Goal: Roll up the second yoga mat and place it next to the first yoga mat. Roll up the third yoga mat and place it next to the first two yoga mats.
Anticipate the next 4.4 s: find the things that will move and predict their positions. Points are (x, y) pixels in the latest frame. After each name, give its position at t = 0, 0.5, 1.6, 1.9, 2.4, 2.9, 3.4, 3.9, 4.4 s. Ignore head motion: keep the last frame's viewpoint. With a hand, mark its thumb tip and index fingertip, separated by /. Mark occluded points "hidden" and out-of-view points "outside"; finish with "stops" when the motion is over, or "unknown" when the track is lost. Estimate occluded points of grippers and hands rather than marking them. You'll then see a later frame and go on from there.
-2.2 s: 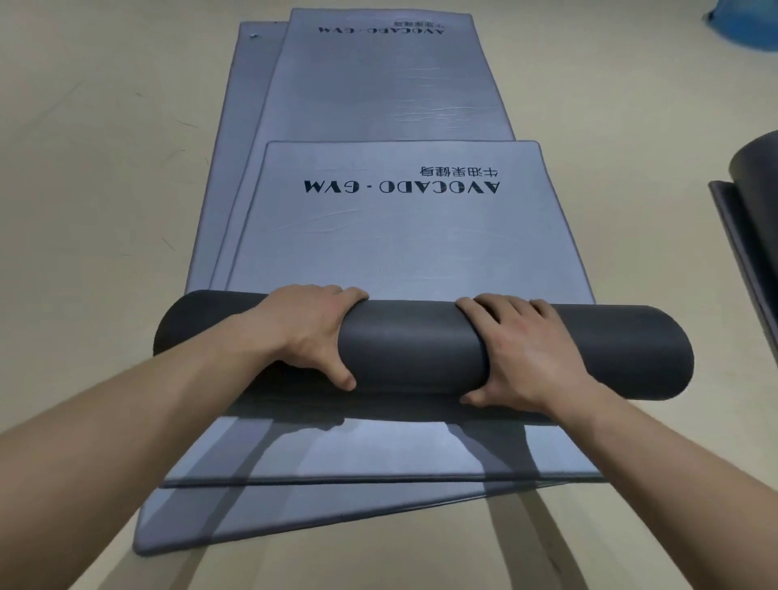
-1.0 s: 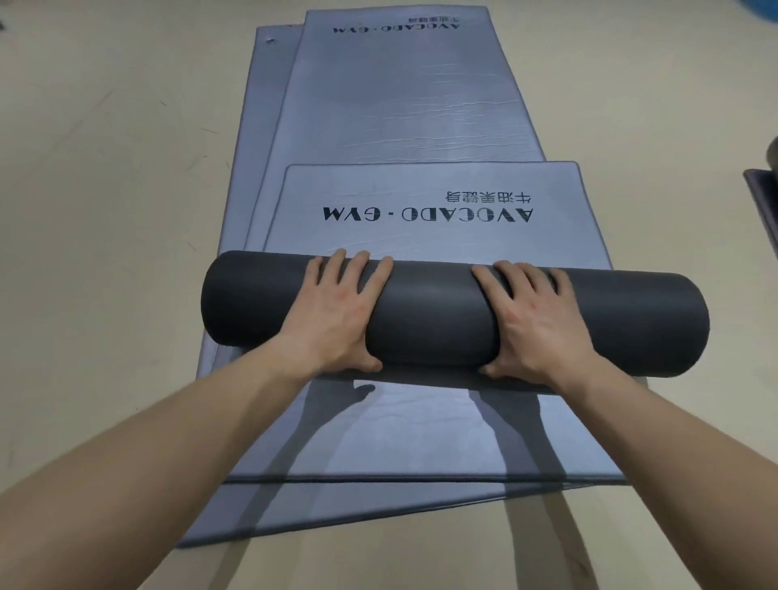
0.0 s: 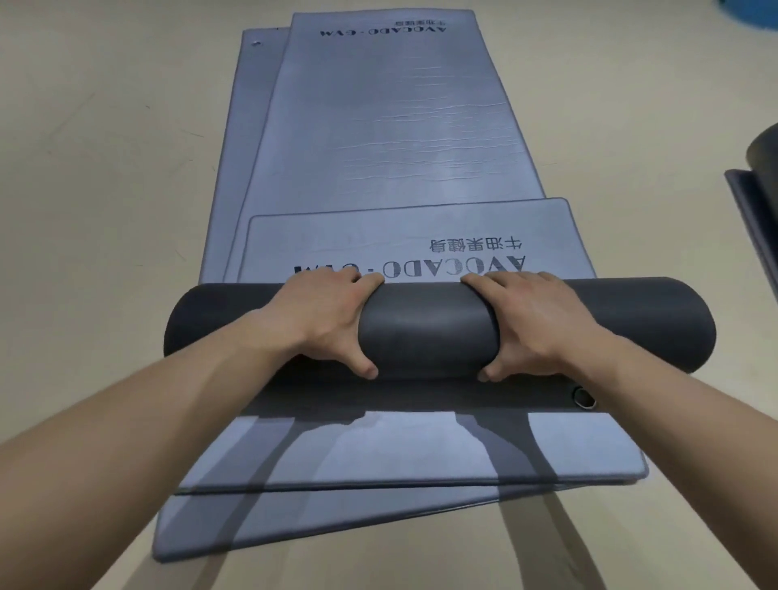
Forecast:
grey yoga mat with black underside: (432, 326) (429, 299) (428, 312) (417, 377) (494, 408) (603, 363) (663, 299) (683, 266) (717, 263)
left hand: (378, 373)/(380, 280) (389, 341)/(388, 245) (425, 353)/(383, 290) (444, 362)/(398, 369) (567, 393)/(508, 421) (688, 366)/(653, 359) outside/(743, 299) outside/(737, 245) (509, 437)/(479, 371)
right hand: (475, 381)/(464, 277) (456, 350)/(468, 246) (496, 346)/(480, 239) (540, 354)/(555, 281) (599, 400)/(605, 368) (752, 437)/(766, 365) outside outside (608, 357)/(593, 349)

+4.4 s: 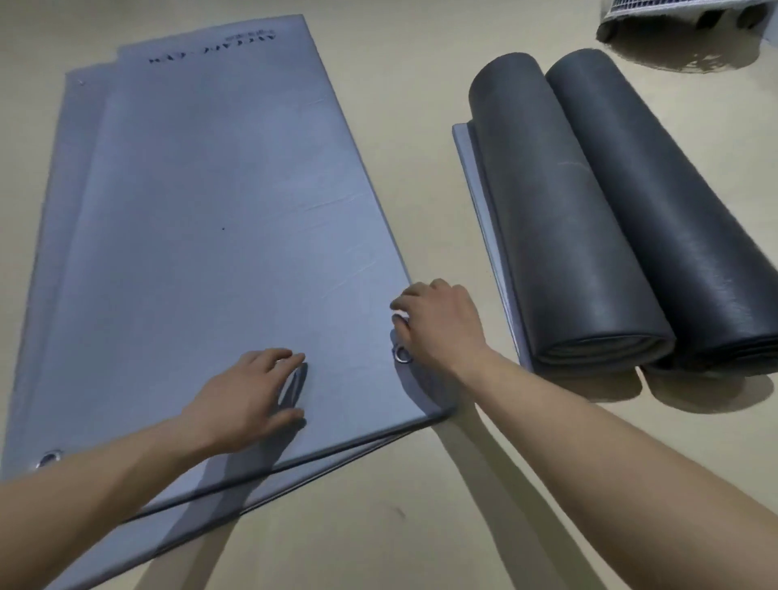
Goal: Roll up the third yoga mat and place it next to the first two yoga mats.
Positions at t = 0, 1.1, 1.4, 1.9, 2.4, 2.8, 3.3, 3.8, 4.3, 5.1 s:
grey yoga mat with black underside: (219, 219) (243, 240) (240, 237) (247, 238) (251, 252) (258, 272) (267, 280) (272, 283) (273, 303) (276, 313)
left hand: (306, 410)/(301, 355) (128, 354)/(143, 357) (151, 398)/(157, 375) (143, 409)/(149, 355) (154, 412)/(142, 367) (142, 396)/(135, 414) (183, 397)/(161, 369) (191, 399)/(184, 333) (167, 424)/(181, 355) (152, 430)/(182, 354)
right hand: (397, 312)/(394, 308) (270, 406)/(242, 338) (271, 384)/(235, 323) (272, 378)/(267, 316) (275, 378)/(291, 333) (259, 384)/(299, 350) (258, 324)/(282, 316) (266, 370)/(273, 322) (288, 392)/(269, 333) (274, 389)/(256, 337)

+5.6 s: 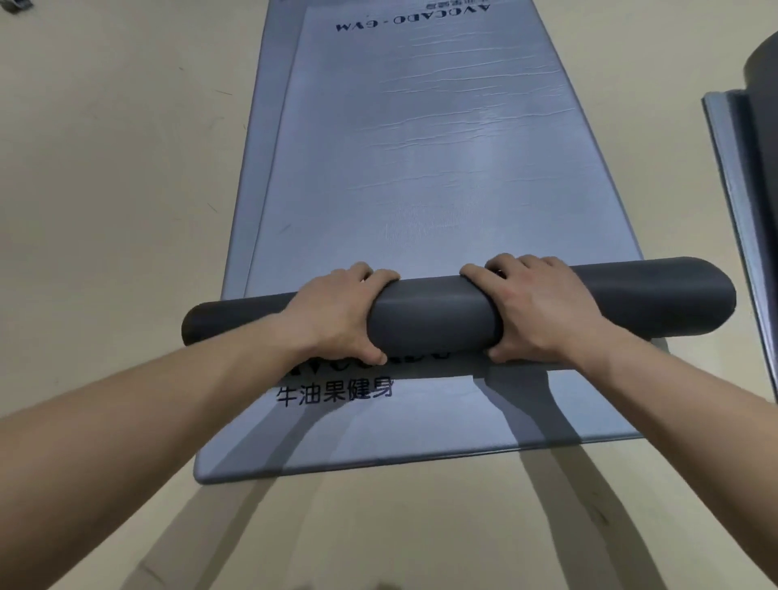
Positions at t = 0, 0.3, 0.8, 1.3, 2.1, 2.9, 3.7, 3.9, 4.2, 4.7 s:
grey yoga mat with black underside: (435, 280) (433, 273) (432, 290) (440, 297) (433, 305) (433, 264) (437, 288) (436, 275) (438, 331) (438, 300)
left hand: (382, 359)/(392, 276) (377, 340)/(391, 257) (378, 363)/(385, 281) (378, 369)/(383, 281) (376, 370)/(384, 293) (385, 334)/(379, 245) (391, 358)/(392, 258) (385, 342)/(392, 250) (383, 401)/(399, 305) (398, 369)/(398, 272)
right hand: (489, 354)/(466, 272) (479, 335)/(461, 249) (482, 356)/(458, 276) (490, 363)/(470, 269) (497, 380)/(485, 283) (467, 325)/(467, 237) (483, 358)/(482, 260) (478, 332)/(470, 247) (484, 395)/(473, 302) (475, 357)/(466, 257)

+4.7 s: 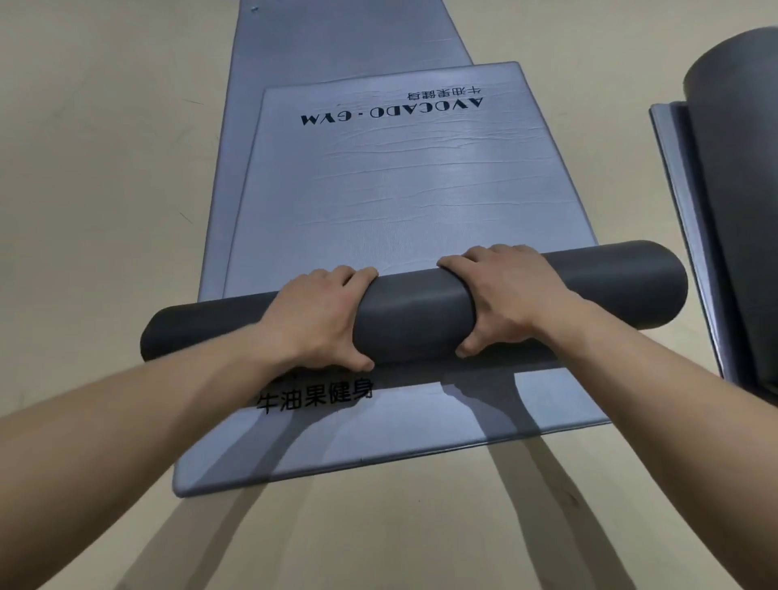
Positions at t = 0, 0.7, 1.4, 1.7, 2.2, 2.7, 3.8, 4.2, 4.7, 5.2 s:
grey yoga mat with black underside: (413, 302) (403, 281) (408, 284) (402, 279) (403, 299) (408, 271) (412, 285) (415, 308) (423, 288) (415, 258)
left hand: (376, 370)/(374, 276) (354, 352)/(370, 255) (361, 352)/(366, 251) (352, 347)/(351, 249) (352, 357)/(364, 267) (365, 330)/(366, 235) (370, 345)/(370, 235) (362, 372)/(370, 270) (387, 351)/(386, 248) (379, 316)/(371, 214)
right hand: (449, 355)/(438, 260) (450, 345)/(436, 249) (446, 341)/(436, 240) (443, 326)/(438, 240) (457, 365)/(456, 264) (450, 331)/(447, 231) (459, 364)/(455, 248) (457, 360)/(447, 255) (453, 341)/(451, 235) (440, 303)/(451, 210)

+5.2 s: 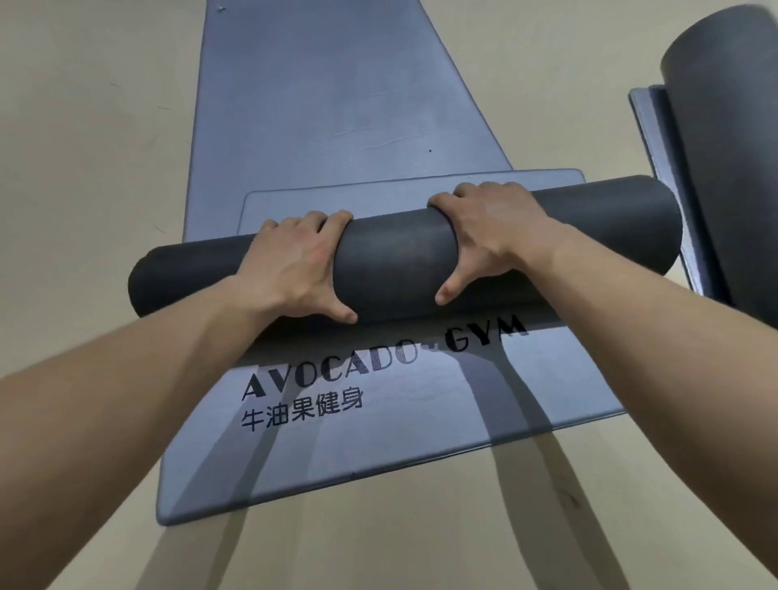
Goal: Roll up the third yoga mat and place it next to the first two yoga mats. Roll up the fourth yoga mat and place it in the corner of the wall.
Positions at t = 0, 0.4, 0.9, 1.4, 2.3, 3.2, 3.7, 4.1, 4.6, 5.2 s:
grey yoga mat with black underside: (396, 262) (403, 296) (409, 328) (403, 285) (489, 319) (626, 194) (646, 187) stops
grey yoga mat with black underside: (340, 128) (340, 128) (340, 128) (340, 128) (340, 128) (340, 128) (340, 128) (358, 183) (273, 195) (292, 187)
left hand: (364, 323)/(350, 216) (351, 347)/(347, 254) (347, 375)/(352, 298) (360, 341)/(352, 231) (536, 314)/(487, 292) (696, 191)/(627, 173) (554, 347)/(547, 298) (364, 488)/(373, 408) (261, 421)/(275, 402) (242, 295)/(234, 294)
right hand: (426, 306)/(433, 208) (444, 361)/(440, 245) (444, 367)/(440, 264) (430, 282)/(459, 241) (535, 304)/(554, 284) (700, 171)/(721, 149) (577, 286)/(570, 269) (477, 445)/(479, 392) (394, 381)/(425, 383) (421, 305)/(405, 290)

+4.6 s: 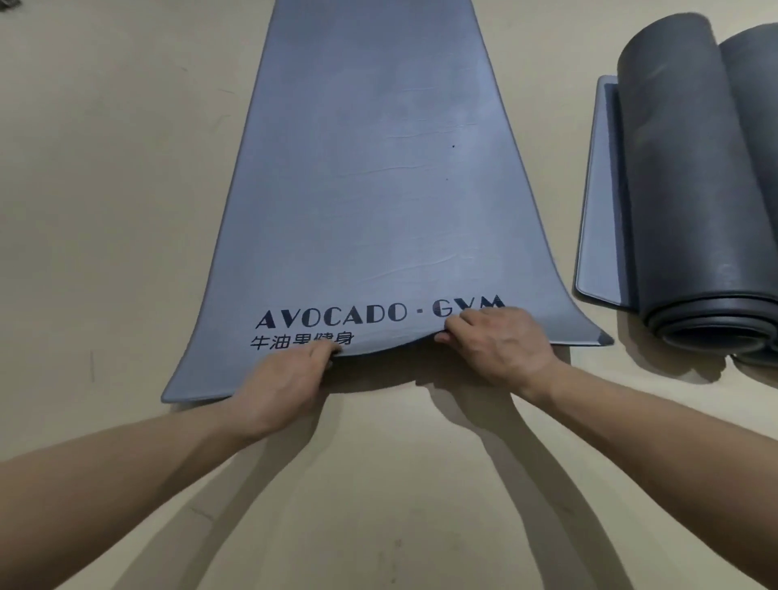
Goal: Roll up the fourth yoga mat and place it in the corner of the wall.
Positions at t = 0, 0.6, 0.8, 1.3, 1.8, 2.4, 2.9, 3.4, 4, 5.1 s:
grey yoga mat with black underside: (379, 158) (382, 154) (382, 159) (385, 179) (388, 200) (392, 204) (385, 241) (387, 253) (391, 265) (395, 274)
left hand: (326, 355)/(335, 343) (317, 249)/(309, 248) (335, 297)/(317, 259) (338, 328)/(337, 300) (347, 308)/(333, 309) (354, 342)/(345, 260) (323, 352)/(343, 297) (341, 343)/(351, 275) (338, 334)/(341, 285) (338, 343)/(349, 274)
right hand: (441, 326)/(465, 333) (467, 267)/(454, 254) (429, 315)/(441, 255) (424, 316)/(439, 286) (436, 300)/(451, 280) (432, 319)/(441, 259) (443, 334)/(421, 277) (430, 330)/(414, 265) (440, 327)/(429, 273) (433, 329)/(420, 253)

